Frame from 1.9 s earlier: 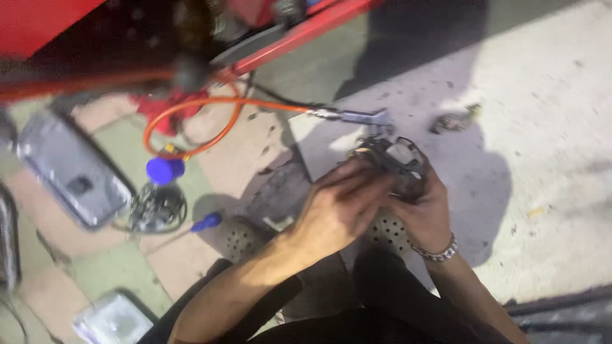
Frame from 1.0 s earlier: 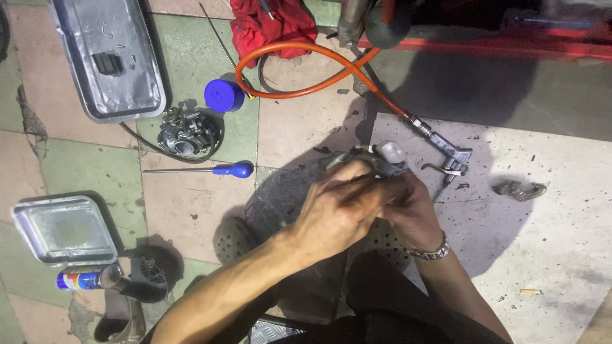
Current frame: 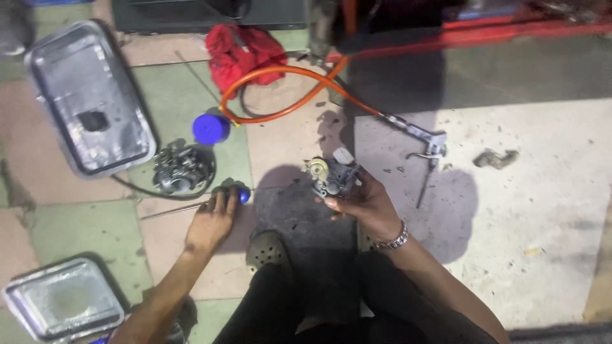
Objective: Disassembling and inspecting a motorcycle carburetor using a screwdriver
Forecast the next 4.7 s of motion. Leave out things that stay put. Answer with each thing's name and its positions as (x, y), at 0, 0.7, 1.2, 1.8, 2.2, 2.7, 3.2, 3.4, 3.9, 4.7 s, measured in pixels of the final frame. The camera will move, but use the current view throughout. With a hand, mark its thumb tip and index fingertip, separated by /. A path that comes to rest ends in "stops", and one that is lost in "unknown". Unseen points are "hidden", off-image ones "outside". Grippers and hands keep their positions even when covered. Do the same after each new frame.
gray carburetor with brass pulley and white plastic part: (334, 176) (390, 160) (388, 157) (388, 157) (384, 157) (385, 156) (387, 155) (392, 154) (391, 153) (386, 154)
long blue-handled screwdriver: (205, 204) (256, 189) (261, 183) (240, 174) (236, 175) (229, 176) (229, 179) (241, 183) (255, 207) (266, 195)
left hand: (220, 211)/(233, 188) (235, 194)/(201, 184) (247, 185)/(214, 175) (212, 167)/(197, 160) (206, 166)/(196, 163) (198, 167)/(189, 163) (202, 171)/(180, 163) (216, 185)/(183, 167) (248, 210)/(235, 202) (261, 208)/(254, 186)
right hand: (327, 203)/(334, 165) (377, 177)/(410, 147) (377, 175)/(405, 143) (379, 180)/(400, 143) (387, 177)/(398, 142) (392, 176)/(398, 141) (387, 177)/(407, 140) (391, 175)/(413, 138) (398, 169)/(409, 138) (393, 168)/(405, 141)

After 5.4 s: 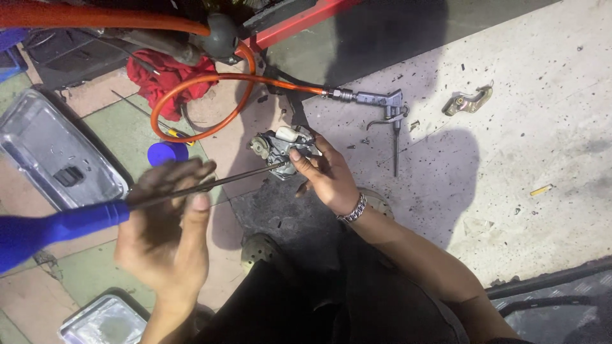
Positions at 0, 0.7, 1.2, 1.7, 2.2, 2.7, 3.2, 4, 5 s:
gray carburetor with brass pulley and white plastic part: (286, 149) (284, 152) (283, 152) (286, 153) (294, 150) (291, 152) (288, 156) (288, 156) (294, 158)
long blue-handled screwdriver: (130, 206) (154, 223) (154, 224) (137, 225) (111, 246) (115, 239) (150, 221) (138, 207) (155, 206)
left hand: (198, 194)/(165, 171) (207, 217)/(161, 191) (215, 193)/(197, 187) (199, 197)/(185, 194) (176, 211)/(155, 208) (183, 205)/(161, 204) (205, 208)/(164, 177) (212, 193)/(180, 171) (218, 189)/(213, 173)
right hand: (291, 153)/(316, 132) (290, 158)/(314, 134) (289, 159)/(310, 133) (293, 160)/(302, 130) (307, 157)/(306, 128) (304, 161)/(305, 126) (296, 166)/(298, 135) (293, 163)/(299, 137) (299, 167)/(304, 141)

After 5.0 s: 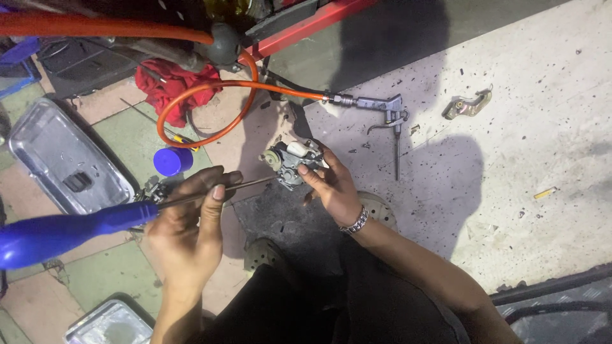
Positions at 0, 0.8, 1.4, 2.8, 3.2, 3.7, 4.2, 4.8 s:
gray carburetor with brass pulley and white plastic part: (295, 161) (462, 165) (500, 157) (444, 134) (439, 135) (429, 129) (427, 128) (426, 134)
long blue-handled screwdriver: (159, 206) (289, 185) stops
curved brass-colored metal bracket: (467, 106) (467, 106) (469, 101) (453, 140) (431, 127) (420, 126) (422, 128) (423, 144)
left hand: (220, 190)/(215, 175) (284, 193)/(278, 183) (452, 113)/(460, 89) (428, 149)/(421, 117) (417, 146)/(416, 144) (424, 148)/(412, 107) (426, 149)/(413, 108) (416, 140)/(407, 115)
right hand: (299, 170)/(304, 144) (476, 177)/(460, 167) (505, 170)/(494, 149) (438, 162)/(455, 134) (432, 156)/(444, 132) (427, 155)/(447, 125) (420, 156)/(446, 123) (428, 164)/(446, 121)

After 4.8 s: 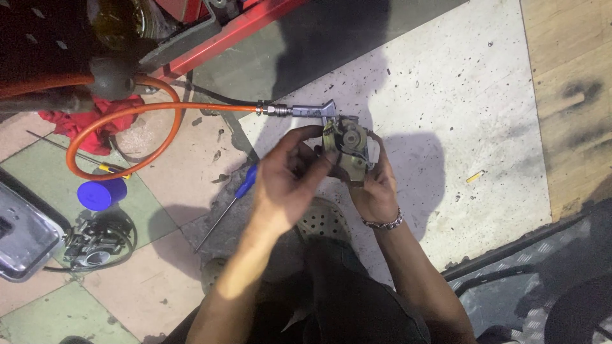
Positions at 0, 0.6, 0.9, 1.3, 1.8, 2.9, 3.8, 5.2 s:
curved brass-colored metal bracket: (344, 160) (342, 163) (344, 163) (344, 162) (329, 148) (345, 164) (344, 161) (336, 164)
left hand: (335, 158)/(326, 132) (324, 153)/(323, 156) (323, 152)/(323, 155) (325, 163)/(322, 153) (345, 203)/(353, 183) (318, 160)/(313, 145) (314, 162)/(307, 148) (313, 158)/(307, 141)
right hand: (353, 176)/(370, 129) (359, 176)/(358, 138) (359, 175)/(359, 138) (366, 171)/(361, 138) (349, 175)/(354, 136) (358, 177)/(364, 138) (353, 175)/(370, 131) (336, 179)/(377, 123)

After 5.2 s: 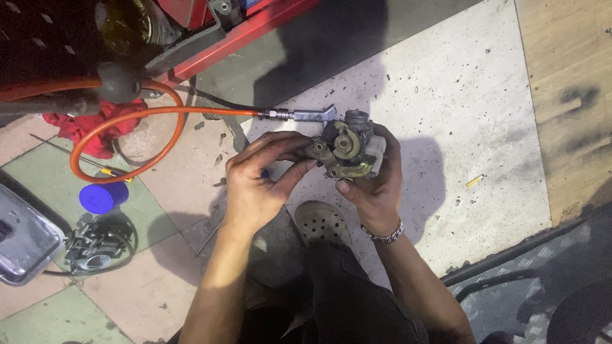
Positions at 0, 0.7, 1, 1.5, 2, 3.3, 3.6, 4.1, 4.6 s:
curved brass-colored metal bracket: (338, 165) (351, 166) (353, 170) (347, 171) (343, 177) (347, 165) (347, 169) (339, 150) (336, 154)
left hand: (315, 160)/(310, 143) (328, 167)/(322, 147) (328, 173)/(324, 154) (318, 170)/(318, 156) (314, 172)/(315, 160) (321, 165)/(315, 151) (319, 167)/(312, 153) (342, 178)/(342, 180) (346, 181)/(346, 187)
right hand: (337, 181)/(378, 126) (358, 180)/(372, 138) (362, 184)/(365, 142) (344, 191)/(350, 154) (333, 191)/(359, 136) (343, 182)/(357, 143) (342, 179)/(353, 148) (356, 170)/(360, 153) (335, 180)/(360, 140)

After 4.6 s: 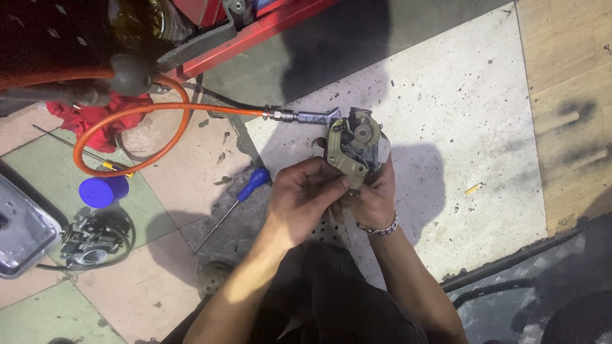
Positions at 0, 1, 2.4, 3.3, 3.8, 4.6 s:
curved brass-colored metal bracket: (341, 155) (344, 157) (344, 167) (329, 152) stops
left hand: (350, 182)/(350, 187) (320, 157)/(310, 146) (312, 170)/(322, 159) (346, 168)/(348, 163) (341, 168)/(343, 166) (344, 168)/(344, 177)
right hand: (339, 181)/(365, 142) (333, 178)/(360, 142) (341, 184)/(350, 157) (376, 158)/(369, 125) (380, 162)/(370, 136) (372, 171)/(367, 133)

